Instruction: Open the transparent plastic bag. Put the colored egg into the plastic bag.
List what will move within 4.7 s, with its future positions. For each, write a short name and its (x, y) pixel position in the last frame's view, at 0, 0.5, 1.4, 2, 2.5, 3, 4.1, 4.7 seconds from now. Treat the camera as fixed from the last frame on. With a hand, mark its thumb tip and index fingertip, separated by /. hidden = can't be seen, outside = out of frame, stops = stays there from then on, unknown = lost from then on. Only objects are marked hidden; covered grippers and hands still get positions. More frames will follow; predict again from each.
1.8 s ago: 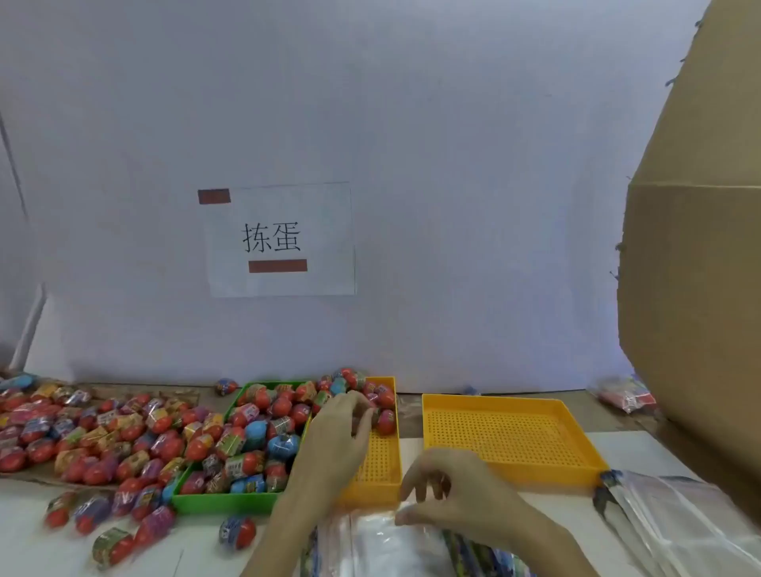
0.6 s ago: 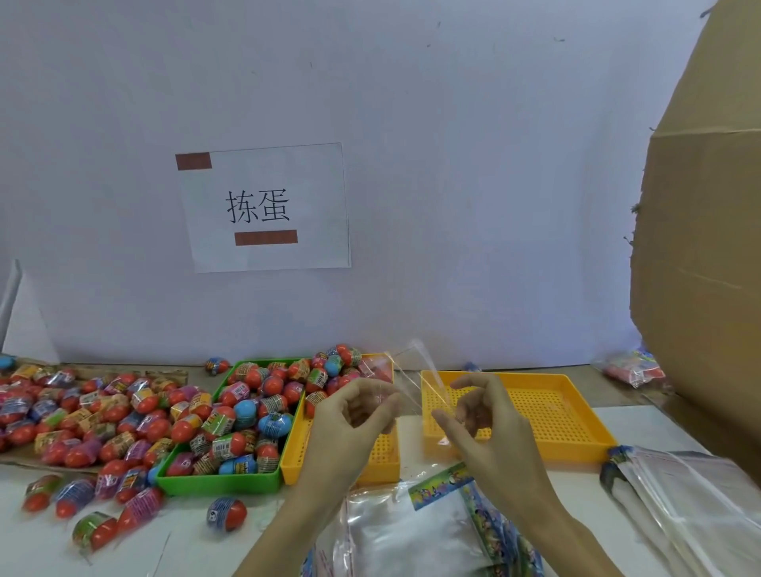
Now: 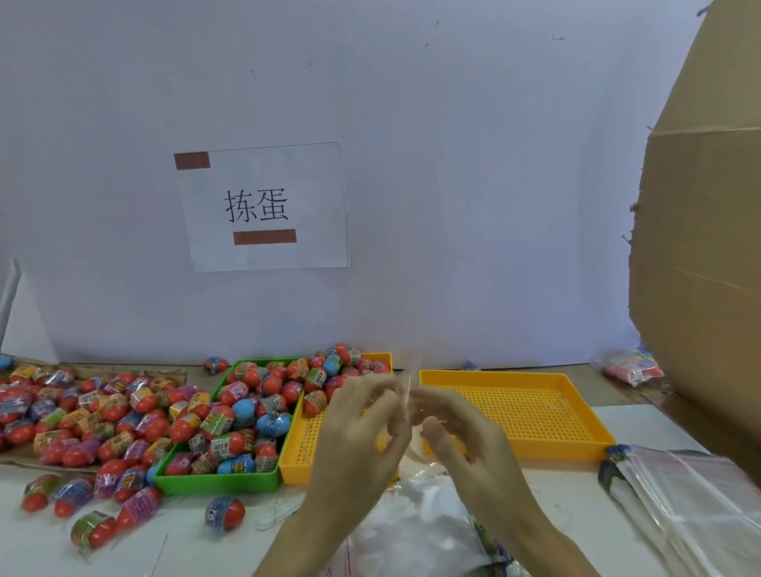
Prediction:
transparent plastic bag with colorful header: (414, 438) (429, 428) (415, 419) (305, 389) (311, 401) (350, 417) (364, 436) (370, 441)
red egg with blue wrapper: hidden hidden hidden hidden hidden (410, 360) (364, 414) (363, 425)
left hand: (409, 411)/(397, 424) (437, 437)/(427, 420) (436, 429)/(419, 378) (311, 376)/(297, 377) (311, 376)/(301, 365) (355, 399)/(348, 384) (388, 422)/(385, 389) (392, 434)/(391, 396)
right hand: (425, 412)/(410, 392) (444, 402)/(422, 393) (454, 387)/(434, 377) (373, 379)/(356, 379) (349, 405)/(338, 373) (418, 375)/(422, 356) (369, 421)/(356, 385) (365, 422)/(362, 404)

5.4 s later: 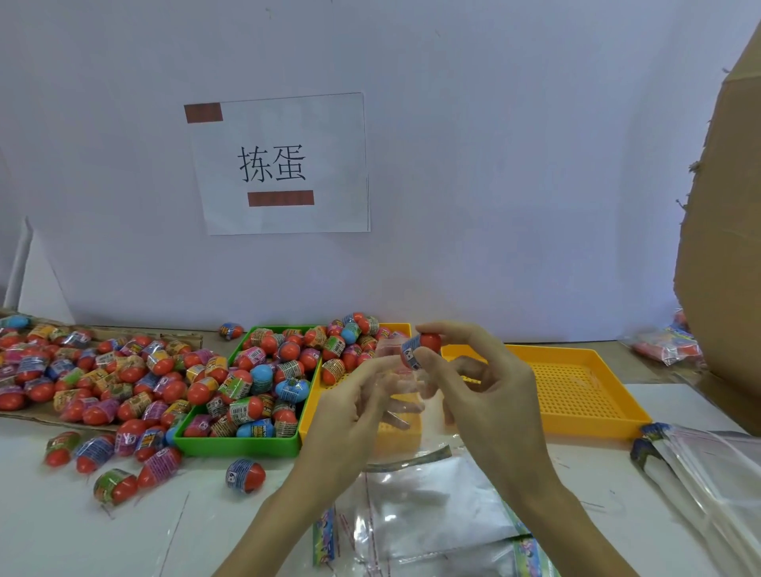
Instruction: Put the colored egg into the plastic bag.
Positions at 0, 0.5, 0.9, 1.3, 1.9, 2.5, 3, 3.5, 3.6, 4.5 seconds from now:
transparent plastic bag with colorful header: (407, 410) (406, 418) (404, 437) (394, 429) (392, 432) (405, 427) (310, 373) (318, 374) (327, 373) (410, 418)
red egg with blue wrapper: (420, 347) (404, 362) (440, 340) (406, 362) (378, 395) (407, 440) (325, 386) (322, 392) (326, 391) (389, 434)
red egg with green wrapper: hidden hidden hidden hidden hidden hidden (372, 377) (382, 369) (385, 367) (412, 348)
left hand: (391, 378)/(405, 358) (404, 391)/(406, 344) (404, 386)/(405, 338) (404, 382)/(397, 336) (406, 390)/(401, 349) (407, 383)/(422, 390) (312, 335)/(310, 337) (320, 336)/(328, 349) (325, 338)/(333, 346) (421, 397)/(407, 372)
right hand: (421, 352)/(425, 329) (401, 369)/(413, 348) (443, 344)/(450, 331) (409, 368)/(411, 349) (398, 389)/(395, 386) (399, 385)/(394, 375) (414, 376)/(396, 371) (369, 371)/(368, 356) (376, 359)/(381, 348) (413, 363)/(417, 331)

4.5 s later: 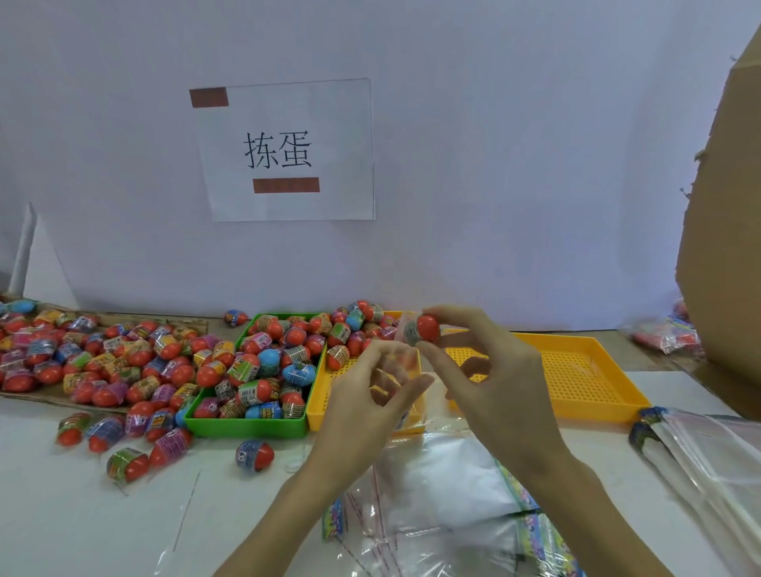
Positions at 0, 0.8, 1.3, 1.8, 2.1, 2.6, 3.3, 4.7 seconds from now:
transparent plastic bag with colorful header: (419, 399) (425, 401) (422, 399) (420, 401) (420, 404) (419, 404) (423, 416) (429, 410)
red egg with blue wrapper: (398, 414) (405, 412) (402, 412) (396, 405) (399, 408) (396, 404) (411, 403) (408, 402)
red egg with green wrapper: (422, 330) (433, 328) (418, 348) (433, 344) (423, 361) (420, 372) (431, 381) (439, 381)
left hand: (430, 378)/(415, 355) (428, 378)/(424, 341) (424, 374)/(422, 370) (395, 354)/(418, 353) (399, 356)/(424, 365) (391, 348)/(419, 340) (444, 420)/(432, 358) (452, 420)/(434, 360)
right hand: (423, 344)/(427, 313) (435, 340)/(440, 315) (427, 361)/(421, 331) (446, 355)/(438, 333) (430, 369)/(426, 346) (420, 369)/(413, 354) (429, 368)/(437, 365) (436, 357)/(439, 357)

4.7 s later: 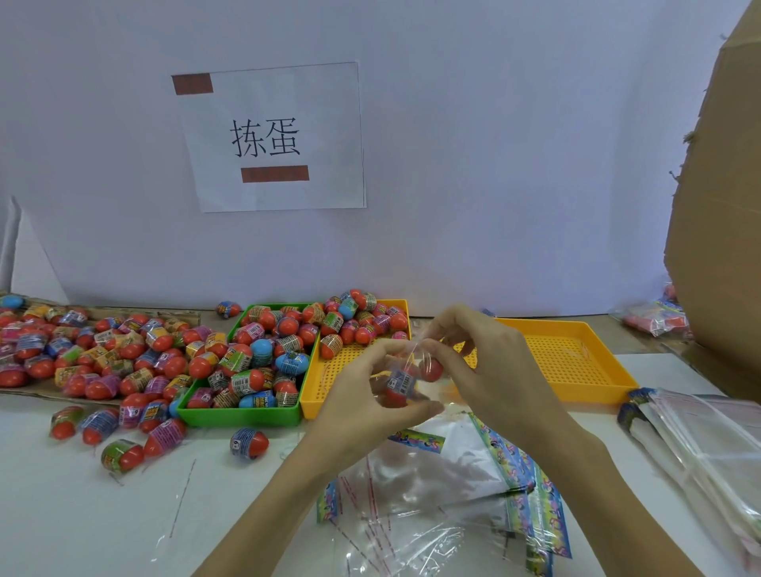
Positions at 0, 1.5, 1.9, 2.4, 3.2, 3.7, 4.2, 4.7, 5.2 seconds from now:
transparent plastic bag with colorful header: (419, 395) (406, 397) (406, 396) (406, 394) (363, 352) (391, 372) (402, 374) (397, 381) (350, 361)
red egg with blue wrapper: (398, 388) (388, 381) (386, 382) (388, 400) hidden hidden hidden hidden (341, 382)
red egg with green wrapper: (428, 366) (418, 396) (411, 401) (414, 400) (367, 364) (399, 388) (408, 387) (410, 396) (360, 373)
red egg with purple wrapper: (400, 337) (400, 337) (400, 337) (397, 333) (394, 330) (417, 298) (402, 336) (380, 367) (319, 351)
left hand: (442, 404)/(424, 346) (418, 362)/(421, 347) (421, 364)/(420, 347) (413, 368)/(410, 356) (360, 334)/(348, 324) (406, 364)/(390, 333) (414, 362)/(402, 333) (408, 359)/(407, 336) (342, 331)/(341, 337)
right hand: (426, 343)/(428, 343) (408, 359)/(393, 364) (408, 358)/(406, 366) (426, 329)/(420, 323) (389, 326)/(393, 316) (438, 298)/(439, 283) (411, 333)/(409, 316) (391, 349)/(383, 348) (411, 338)/(399, 329)

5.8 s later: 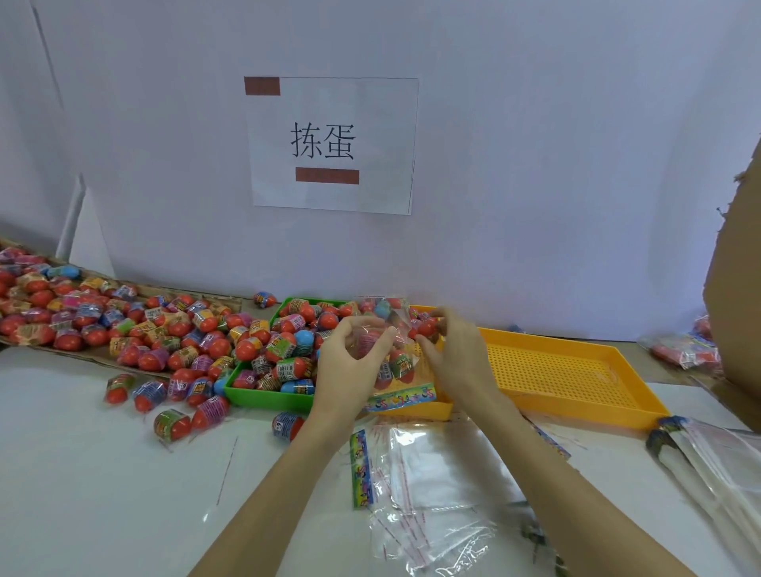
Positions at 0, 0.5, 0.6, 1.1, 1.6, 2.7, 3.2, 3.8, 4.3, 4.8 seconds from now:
transparent plastic bag with colorful header: (392, 357) (424, 376) (430, 381) (438, 382) (438, 382) (440, 391) (441, 390) (437, 386) (442, 389) (430, 410)
red egg with blue wrapper: (382, 375) (413, 395) hidden hidden hidden (424, 404) (426, 405) (423, 400) (431, 407) (415, 423)
red egg with green wrapper: (403, 366) (434, 390) (440, 397) (444, 399) (442, 398) (447, 403) (449, 405) (448, 402) (456, 406) (441, 432)
red egg with purple wrapper: (367, 341) (410, 361) (420, 367) (421, 368) (420, 367) (423, 366) (422, 371) (418, 369) (423, 378) (420, 392)
red egg with dark green wrapper: (428, 331) (504, 309) (492, 309) (448, 343) (455, 348) (452, 363) (450, 374) (445, 370) (449, 372) (444, 399)
left hand: (391, 327)/(383, 320) (437, 355)/(427, 335) (450, 364)/(440, 339) (452, 364)/(439, 335) (449, 362)/(438, 338) (453, 361)/(444, 344) (453, 364)/(444, 348) (441, 358)/(430, 350) (421, 348)/(424, 351) (425, 351)/(435, 342)
right hand: (417, 332)/(428, 315) (500, 311)/(516, 286) (481, 320)/(502, 295) (455, 358)/(440, 332) (448, 360)/(445, 335) (464, 344)/(461, 346) (460, 349)/(454, 354) (453, 347)/(455, 354) (471, 342)/(465, 347) (441, 351)/(438, 337)

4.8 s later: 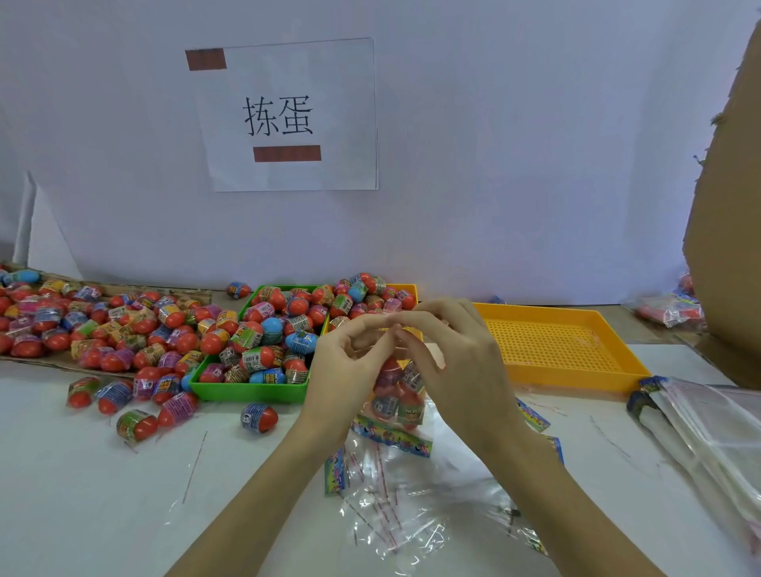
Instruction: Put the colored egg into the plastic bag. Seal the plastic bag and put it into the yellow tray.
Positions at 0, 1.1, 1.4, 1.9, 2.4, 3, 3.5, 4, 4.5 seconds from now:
transparent plastic bag with colorful header: (398, 390) (402, 410) (399, 399) (391, 385) (387, 386) (434, 388) (431, 390) (440, 388) (440, 388)
red egg with blue wrapper: (384, 404) (389, 415) (389, 407) (381, 398) (376, 399) (426, 400) (421, 407) (430, 399) (430, 399)
red egg with green wrapper: (410, 412) (411, 425) (412, 416) (404, 406) (400, 407) (453, 398) (448, 405) (458, 398) (458, 396)
red egg with purple wrapper: (388, 372) (400, 382) (392, 376) (377, 370) (374, 371) (417, 373) (412, 380) (415, 370) (416, 368)
red egg with dark green wrapper: (413, 377) (423, 388) (419, 378) (405, 367) (401, 368) (441, 362) (437, 367) (441, 360) (444, 358)
left hand: (392, 330)/(401, 320) (404, 341)/(421, 340) (388, 334)/(407, 327) (366, 323)/(383, 317) (367, 321)/(375, 314) (397, 339)/(397, 328) (399, 343)/(397, 341) (396, 337)/(399, 322) (392, 342)/(401, 326)
right hand: (406, 328)/(403, 314) (417, 326)/(417, 324) (481, 298)/(480, 300) (453, 340)/(446, 333) (427, 353)/(424, 355) (456, 330)/(454, 339) (450, 338)/(449, 343) (465, 331)/(455, 319) (475, 333)/(460, 324)

